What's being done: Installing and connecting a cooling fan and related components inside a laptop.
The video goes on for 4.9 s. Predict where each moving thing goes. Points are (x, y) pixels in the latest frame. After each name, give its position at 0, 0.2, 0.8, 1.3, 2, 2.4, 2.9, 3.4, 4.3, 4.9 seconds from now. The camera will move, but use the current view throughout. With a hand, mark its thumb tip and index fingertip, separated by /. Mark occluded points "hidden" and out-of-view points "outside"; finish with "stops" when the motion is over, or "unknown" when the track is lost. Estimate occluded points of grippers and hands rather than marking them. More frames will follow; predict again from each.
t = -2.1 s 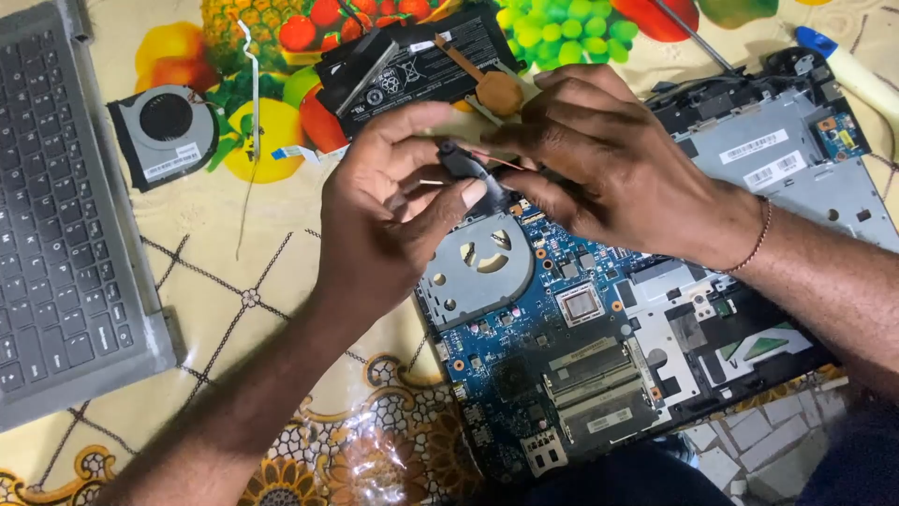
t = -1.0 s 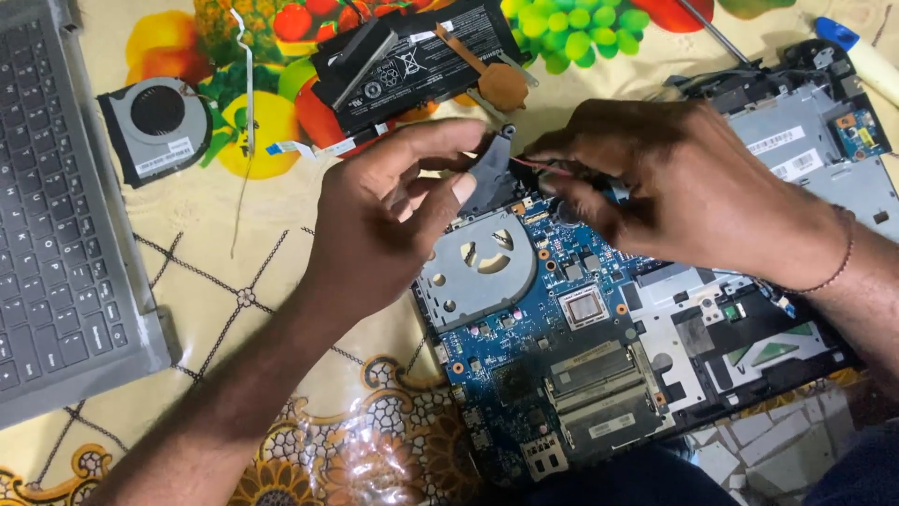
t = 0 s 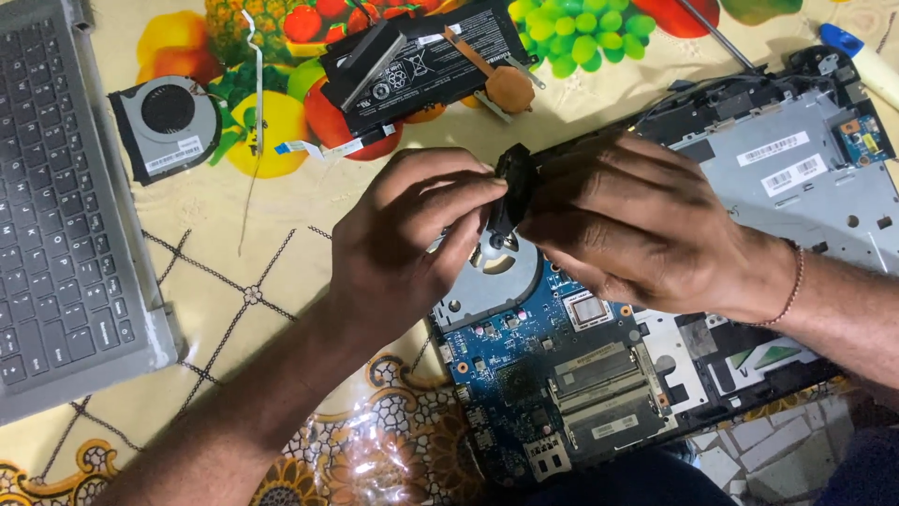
small black laptop speaker with red wire: (511, 190) (517, 173) (517, 161) (514, 163) (509, 179) (512, 184) (404, 136) (495, 181) (493, 190) (491, 192)
left hand: (475, 198)/(496, 183) (469, 210)/(501, 178) (469, 186)/(487, 163) (474, 187)/(484, 156) (398, 142)/(424, 149) (494, 215)/(491, 156) (415, 166)/(381, 148) (466, 192)/(478, 186) (403, 204)/(425, 177) (449, 204)/(452, 182)
right hand: (534, 241)/(525, 228) (535, 218)/(520, 217) (615, 123)/(587, 109) (544, 190)/(531, 126) (552, 206)/(527, 154) (561, 207)/(529, 144) (602, 140)/(578, 132) (586, 119)/(570, 70) (547, 208)/(521, 165) (532, 208)/(510, 169)

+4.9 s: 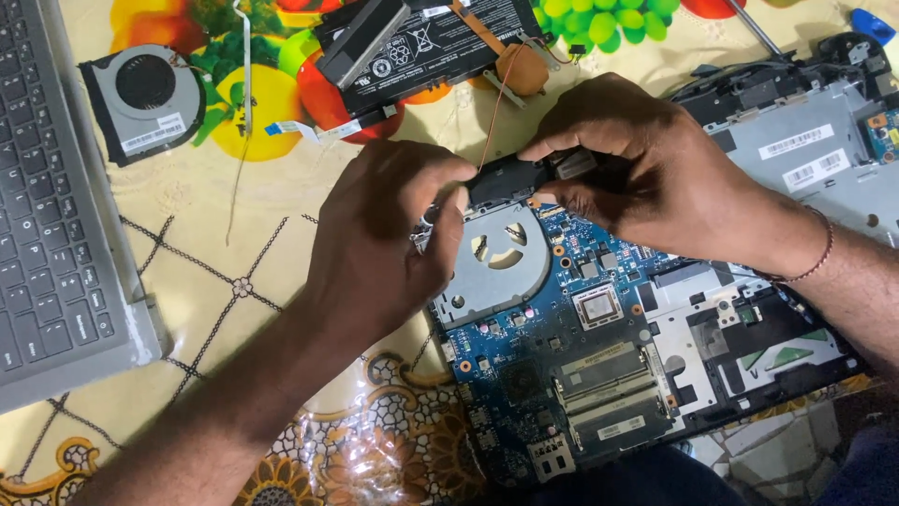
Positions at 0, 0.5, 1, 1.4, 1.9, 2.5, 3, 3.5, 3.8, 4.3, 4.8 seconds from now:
small black laptop speaker with red wire: (504, 181) (516, 174) (524, 165) (531, 166) (529, 168) (519, 171) (525, 166) (524, 166) (521, 165) stops
left hand: (459, 193)/(463, 169) (480, 204)/(486, 178) (485, 195)/(491, 183) (489, 193)/(495, 185) (482, 195)/(495, 185) (482, 191)/(486, 175) (489, 186)/(494, 183) (487, 189)/(499, 181) (483, 192)/(495, 181) stops
right hand: (546, 198)/(524, 156) (569, 179)/(533, 138) (593, 117)/(574, 98) (593, 123)/(582, 97) (571, 163)/(551, 142) (582, 135)/(561, 125) (580, 143)/(555, 132) (570, 179)/(548, 153) (582, 190)/(550, 150) (571, 150)/(545, 154) (554, 161)/(543, 150)

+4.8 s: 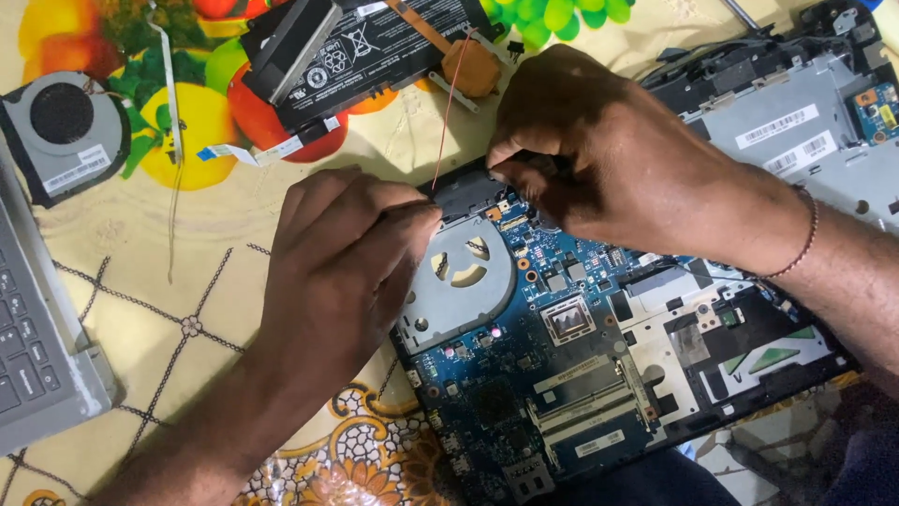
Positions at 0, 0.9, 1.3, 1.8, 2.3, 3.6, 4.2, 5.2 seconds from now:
small black laptop speaker with red wire: (465, 191) (469, 195) (468, 196) (461, 200) (444, 217) (411, 211) (415, 220) (400, 229)
left hand: (434, 218)/(434, 210) (431, 221)/(436, 217) (432, 221)/(434, 214) (433, 224)/(436, 220) (343, 218)/(349, 193) (394, 222)/(397, 217) (382, 235)/(396, 225) (381, 234)/(391, 228)
right hand: (506, 176)/(492, 165) (520, 155)/(501, 155) (511, 181)/(488, 162) (489, 194)/(496, 185) (483, 218)/(444, 197) (437, 241)/(400, 226) (416, 222)/(388, 224) (445, 240)/(409, 226)

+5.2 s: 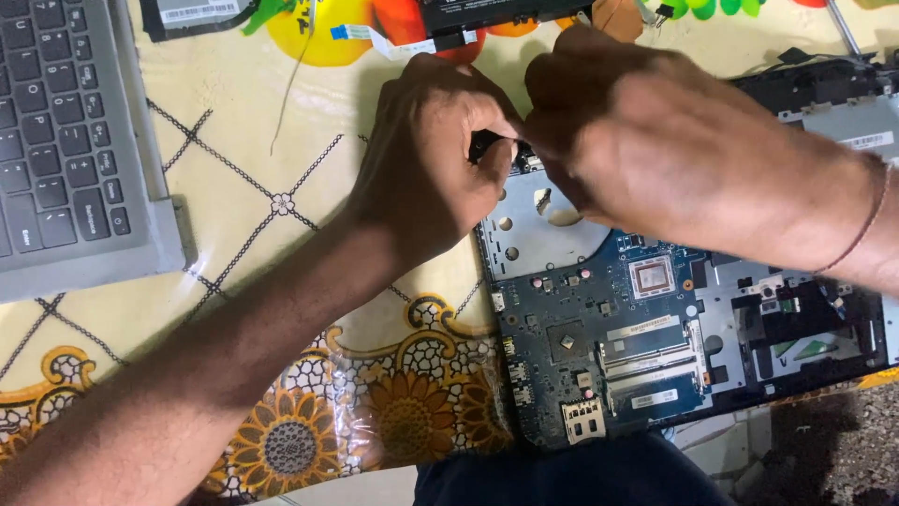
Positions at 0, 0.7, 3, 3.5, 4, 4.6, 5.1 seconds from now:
small black laptop speaker with red wire: (524, 149) (554, 144) (631, 112) (623, 120) (609, 122) stops
long thin metal screwdriver: (841, 27) (841, 27) (841, 27) (823, 3) outside (835, 87) (810, 174)
left hand: (502, 151)/(515, 146) (524, 142)/(534, 141) (569, 155)/(615, 117) (564, 163)/(611, 123) (541, 186)/(606, 124) (566, 196)/(602, 131) (555, 183)/(603, 135)
right hand: (565, 169)/(537, 146) (570, 138)/(547, 146) outside unknown

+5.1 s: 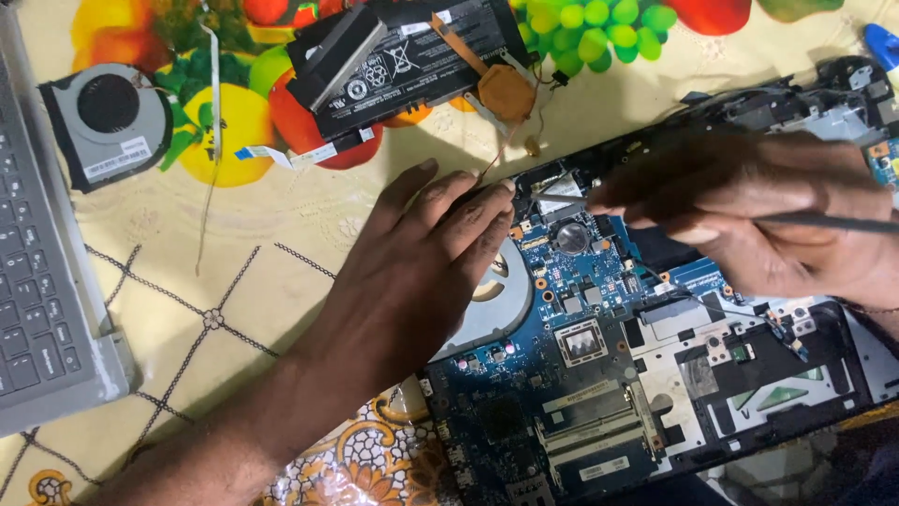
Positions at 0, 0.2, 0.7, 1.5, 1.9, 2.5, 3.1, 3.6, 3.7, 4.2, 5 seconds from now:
small black laptop speaker with red wire: (518, 195) (520, 192) (517, 194) (519, 192) (520, 195) (520, 193) (520, 197) (492, 229) (492, 229) (501, 227) (504, 228)
long thin metal screwdriver: (737, 215) (738, 205) (736, 222) (758, 154) (748, 208) (753, 182) (763, 92) outside outside (724, 19) (724, 19)
copper heatsink with heat pipe: (499, 86) (499, 86) (499, 86) (499, 86) (499, 86) (499, 86) (499, 86) (499, 86) (499, 86) (499, 86) (518, 148)
left hand: (471, 259)/(509, 207) (475, 263)/(510, 207) (478, 267)/(505, 206) (468, 253)/(509, 209) (467, 253)/(510, 211) (462, 257)/(510, 204) (489, 261)/(512, 208) (430, 224)/(440, 208) (445, 233)/(449, 207) (460, 238)/(469, 230) (459, 243)/(471, 229)
right hand: (690, 225)/(654, 211) (698, 212)/(642, 198) (721, 213)/(653, 216) (689, 161)/(638, 181) (659, 222)/(627, 202) (648, 201)/(623, 203) outside/(791, 27) (701, 26)/(747, 18) (700, 33)/(730, 19) (579, 100)/(554, 55) (626, 99)/(540, 94)

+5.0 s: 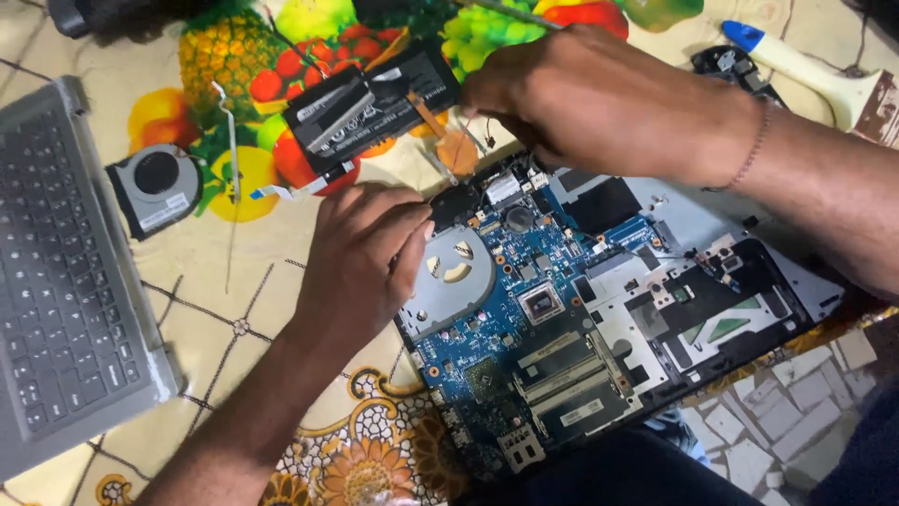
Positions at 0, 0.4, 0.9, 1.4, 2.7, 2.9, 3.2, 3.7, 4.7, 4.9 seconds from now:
small black laptop speaker with red wire: (452, 205) (449, 208) (458, 210) (466, 207) (454, 201) (461, 197) (458, 200) (468, 196) (506, 175) (506, 175)
black laptop battery: (374, 110) (352, 119) (356, 115) (380, 106) stops
left hand: (424, 225)/(432, 214) (427, 224)/(431, 214) (429, 224)/(437, 213) (431, 223)/(438, 211) (414, 205)/(439, 169) (420, 218)/(444, 196) (416, 216)/(439, 189) (412, 232)/(456, 181) (438, 227)/(450, 197) (463, 193)/(498, 153)
right hand: (520, 100)/(460, 106) (426, 89)/(390, 109) (403, 98)/(385, 118) (546, 175)/(511, 162) (582, 131)/(584, 112) (574, 128)/(574, 117) (578, 124)/(577, 117) (602, 155)/(573, 142) (600, 153)/(579, 147) (605, 146)/(584, 149)

